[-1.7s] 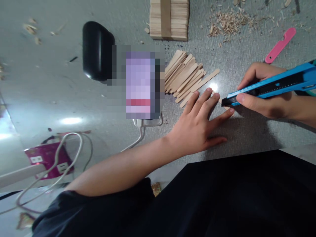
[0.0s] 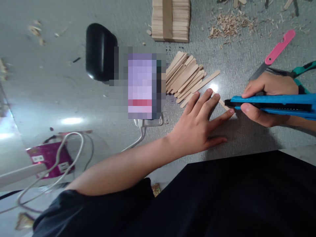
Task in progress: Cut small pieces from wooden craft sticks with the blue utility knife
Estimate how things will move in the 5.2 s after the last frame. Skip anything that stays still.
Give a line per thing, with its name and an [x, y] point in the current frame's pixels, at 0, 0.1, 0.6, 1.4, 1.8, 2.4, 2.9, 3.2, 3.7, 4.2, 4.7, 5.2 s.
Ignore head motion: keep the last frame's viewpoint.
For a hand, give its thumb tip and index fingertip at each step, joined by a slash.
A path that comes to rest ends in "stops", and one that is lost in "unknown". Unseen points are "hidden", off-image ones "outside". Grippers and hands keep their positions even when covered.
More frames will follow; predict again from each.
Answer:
blue utility knife: [275, 104] [275, 106] [274, 117] [274, 109] [274, 95] [274, 91] [273, 87] [272, 84] [274, 89] [271, 77] stops
right hand: [239, 106]/[243, 103] [238, 108]/[243, 105] [240, 115]/[248, 115] [242, 110]/[247, 107] [235, 102]/[245, 99] [233, 104]/[244, 101] [235, 105]/[247, 100] [233, 106]/[240, 93] [231, 112]/[234, 96] [228, 106]/[234, 91] [229, 102]/[233, 90] [230, 101]/[232, 91]

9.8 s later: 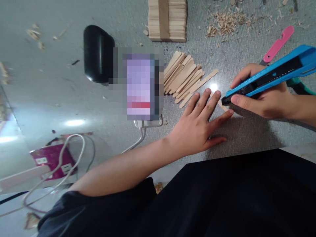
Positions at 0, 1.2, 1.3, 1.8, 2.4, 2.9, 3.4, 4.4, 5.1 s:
blue utility knife: [270, 76] [270, 76] [270, 76] [270, 77] [272, 80] [273, 86] [274, 87] [272, 88] [272, 82]
right hand: [229, 100]/[231, 89] [229, 99]/[230, 91] [229, 99]/[230, 90] [229, 100]/[230, 90] [231, 100]/[232, 94] [233, 103]/[233, 98] [233, 104]/[233, 100] [232, 101]/[233, 97] [233, 99]/[234, 95]

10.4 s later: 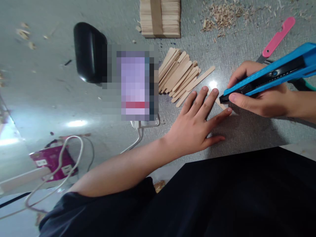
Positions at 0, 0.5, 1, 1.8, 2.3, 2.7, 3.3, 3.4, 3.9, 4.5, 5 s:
blue utility knife: [270, 74] [268, 74] [268, 74] [269, 74] [270, 76] [273, 83] [274, 97] [274, 95] [274, 99] [274, 92] [274, 87]
right hand: [228, 97]/[229, 90] [228, 97]/[229, 91] [228, 97]/[228, 91] [226, 99]/[228, 90] [228, 99]/[227, 91] [232, 100]/[232, 95] [231, 106]/[227, 100] [230, 105]/[227, 98] [229, 106]/[233, 99] [232, 102]/[238, 97] [234, 99]/[232, 93]

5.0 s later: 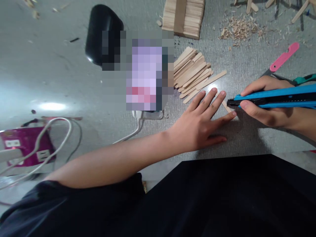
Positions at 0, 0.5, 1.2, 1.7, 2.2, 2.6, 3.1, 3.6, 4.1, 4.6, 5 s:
blue utility knife: [278, 98] [278, 100] [279, 99] [278, 97] [277, 95] [276, 92] [274, 92] stops

